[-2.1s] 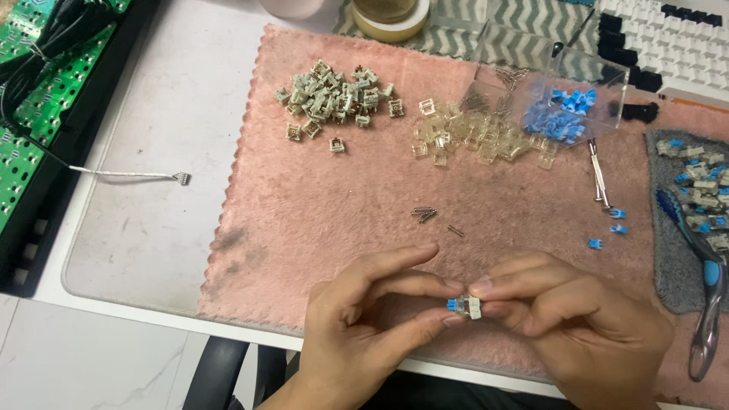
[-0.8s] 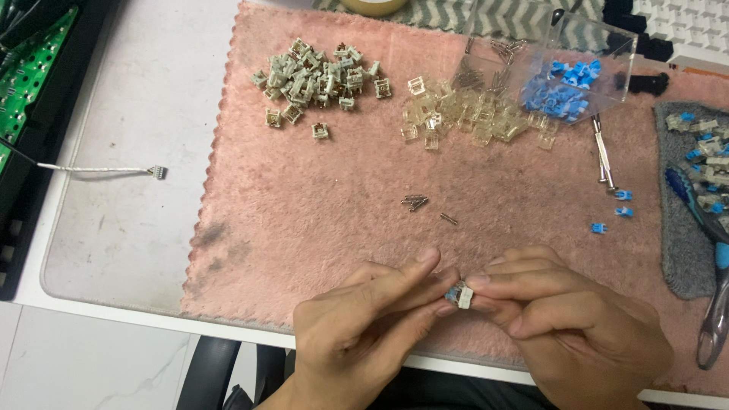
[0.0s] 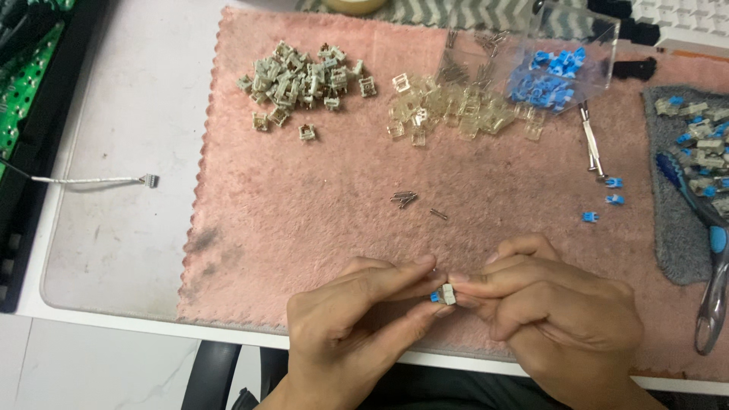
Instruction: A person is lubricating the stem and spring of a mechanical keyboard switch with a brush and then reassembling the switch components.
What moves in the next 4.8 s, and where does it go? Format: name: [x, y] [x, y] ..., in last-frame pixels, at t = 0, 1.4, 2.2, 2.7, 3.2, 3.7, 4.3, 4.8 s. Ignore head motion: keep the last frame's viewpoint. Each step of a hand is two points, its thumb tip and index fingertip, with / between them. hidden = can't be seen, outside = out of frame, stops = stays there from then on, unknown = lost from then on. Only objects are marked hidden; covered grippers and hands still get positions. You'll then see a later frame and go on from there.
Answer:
assembled keyboard switch with blue stem: [444, 295] [440, 296] [440, 296] [445, 311] [459, 317] [528, 312] outside hidden
left hand: [443, 313]/[424, 261] [430, 306]/[422, 258] [438, 315]/[424, 259] [436, 320]/[426, 282] [472, 329]/[463, 293] [526, 322]/[524, 294] [427, 211]/[454, 192] [375, 197]/[389, 183]
right hand: [466, 308]/[490, 336] [445, 316]/[454, 278] [468, 311]/[467, 299] [463, 312]/[462, 299] [479, 314]/[480, 309] [553, 326]/[565, 312] outside [572, 268]/[568, 247]

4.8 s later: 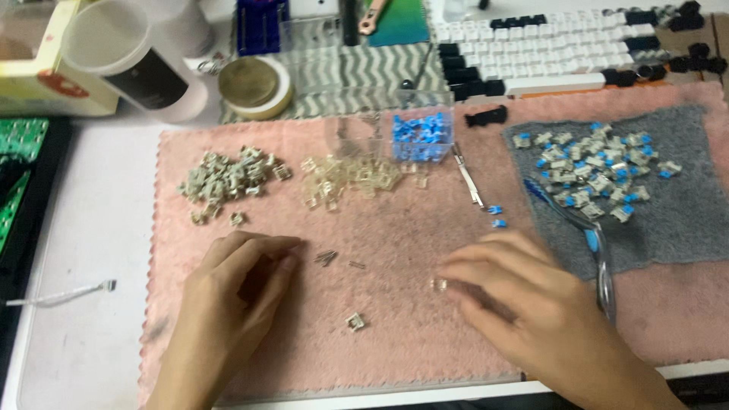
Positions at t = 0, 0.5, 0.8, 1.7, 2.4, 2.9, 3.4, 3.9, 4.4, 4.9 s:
beige switch bottom housing: [355, 322] [355, 322] [358, 312] [340, 282] [363, 293] [370, 306] stops
small metal spring: [357, 265] [357, 265] [357, 265] [357, 265] [370, 286] [370, 303] stops
blue switch stem: [483, 241] [483, 241] [483, 241] [483, 241] [483, 241] [483, 241] [483, 241] [483, 241] [484, 243] [455, 270]
left hand: [289, 262]/[302, 248] [276, 256]/[282, 249] [267, 257]/[271, 252] [315, 308]/[321, 267] [344, 318]/[342, 284] [360, 322]/[356, 299] stops
right hand: [450, 294]/[440, 277] [343, 346]/[332, 317] [343, 334]/[340, 316] [377, 266]/[368, 247] [382, 290]/[370, 280] [377, 312]/[367, 302] [379, 314]/[370, 301] [399, 314]/[392, 294] [487, 253]/[480, 237] [454, 283]/[446, 260]

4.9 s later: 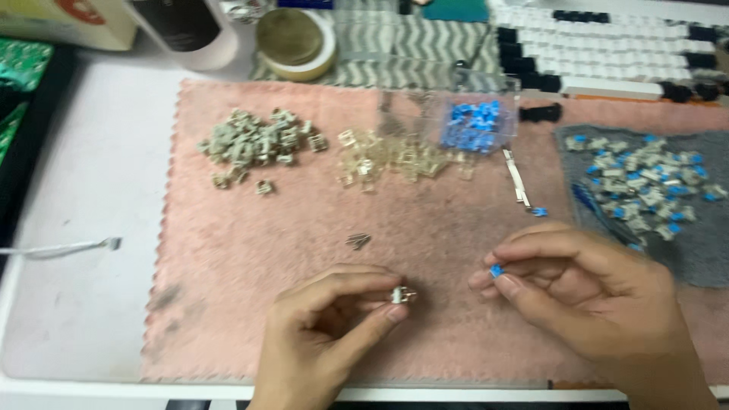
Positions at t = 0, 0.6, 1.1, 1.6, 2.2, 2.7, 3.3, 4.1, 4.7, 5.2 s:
small metal spring: [411, 295] [399, 299] [401, 301] [403, 308] hidden hidden hidden hidden hidden hidden
blue switch stem: [497, 270] [459, 288] [432, 293] [421, 304] [416, 299] [419, 297] [418, 299] [420, 304] stops
clear switch top housing: hidden hidden hidden hidden hidden [477, 285] [466, 293] [470, 305] [472, 284] [475, 269]
left hand: [401, 316]/[398, 287] [397, 321]/[397, 291] [399, 322]/[397, 293] [402, 326]/[403, 301] [401, 326]/[399, 297] [405, 324]/[402, 294] [405, 322]/[403, 298] [406, 328]/[404, 298] [402, 331]/[400, 301] [401, 332]/[397, 299]
right hand: [502, 285]/[496, 259] [468, 298]/[460, 286] [443, 301]/[437, 288] [434, 311]/[428, 298] [481, 272]/[470, 259] [479, 298]/[464, 278] [465, 312]/[477, 280] [475, 304]/[490, 287] [473, 276]/[472, 256] [477, 292]/[478, 263]

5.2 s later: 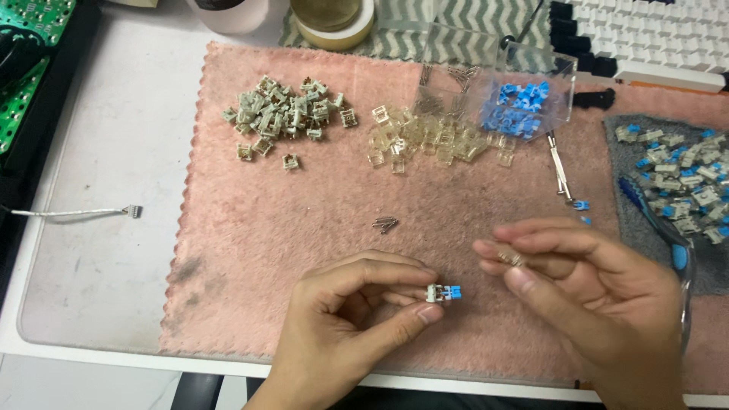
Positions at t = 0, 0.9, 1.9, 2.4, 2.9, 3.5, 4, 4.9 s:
beige switch bottom housing: [435, 294] [438, 299] [441, 306] [442, 307] [441, 308] [445, 311] stops
blue switch stem: [453, 293] [457, 297] [459, 303] [459, 303] [459, 301] [460, 308] stops
clear switch top housing: [511, 259] [473, 298] [469, 301] [467, 302] [465, 300] [458, 308] [455, 314] [456, 314]
left hand: [435, 319]/[433, 284] [438, 321]/[438, 292] [444, 324]/[444, 298] [444, 326]/[443, 299] [445, 325]/[445, 300] [444, 329]/[441, 297] [441, 330]/[442, 308] [440, 330]/[441, 309]
right hand: [513, 283]/[518, 253] [466, 323]/[474, 290] [465, 331]/[472, 295] [464, 330]/[468, 295] [467, 326]/[470, 295] [465, 334]/[464, 301] [465, 326]/[460, 303] [474, 321]/[462, 306]

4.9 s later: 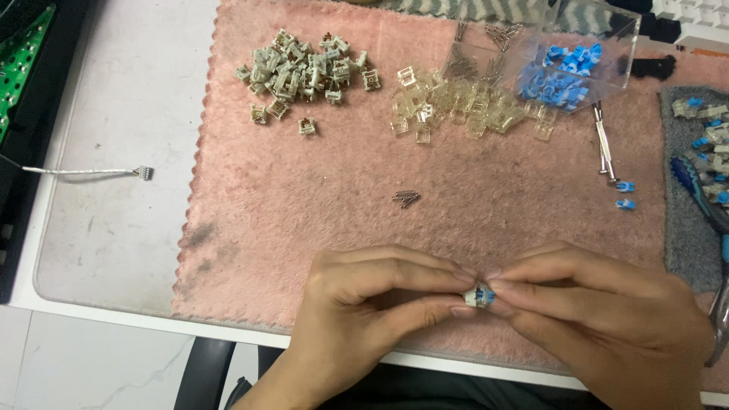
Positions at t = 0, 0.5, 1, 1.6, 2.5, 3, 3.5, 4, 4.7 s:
beige switch bottom housing: [473, 297] [504, 298] [582, 301] [576, 286] [572, 292] [591, 325] [580, 291] [581, 297] [582, 341]
blue switch stem: [487, 296] [520, 298] [599, 301] [597, 293] [598, 291] [610, 325] [603, 295] [604, 307] [606, 351]
clear switch top housing: [483, 296] [516, 298] [594, 302] [588, 290] [588, 291] [603, 326] [595, 295] [595, 303] [597, 348]
left hand: [467, 312]/[470, 290] [501, 321]/[497, 283] [586, 317]/[589, 287] [582, 314]/[579, 271] [592, 301]/[598, 273] [587, 342]/[611, 310] [611, 327]/[615, 289] [597, 325]/[609, 322] outside/[647, 377]
right hand: [501, 304]/[488, 288] [528, 310]/[517, 289] [603, 319]/[593, 294] [601, 315]/[609, 272] [590, 300]/[573, 278] [611, 336]/[589, 310] [612, 314]/[592, 277] [612, 333]/[597, 298] [648, 342]/[590, 331]

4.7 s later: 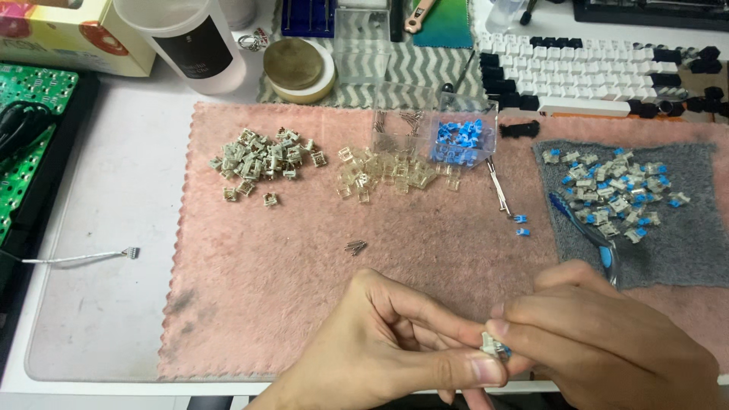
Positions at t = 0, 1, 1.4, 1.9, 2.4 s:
beige switch bottom housing: [489, 344] [428, 262] [346, 234] [416, 287] [485, 291]
blue switch stem: [505, 348] hidden hidden hidden [474, 289]
clear switch top housing: [499, 347] hidden hidden hidden [479, 290]
left hand: [492, 380]/[505, 356] [423, 253]/[421, 236] [314, 189]/[342, 217] [403, 271]/[408, 256] [509, 277]/[499, 263]
right hand: [547, 339]/[512, 338] [436, 264]/[431, 247] [370, 251]/[391, 236] [436, 300]/[441, 276] [488, 298]/[490, 285]

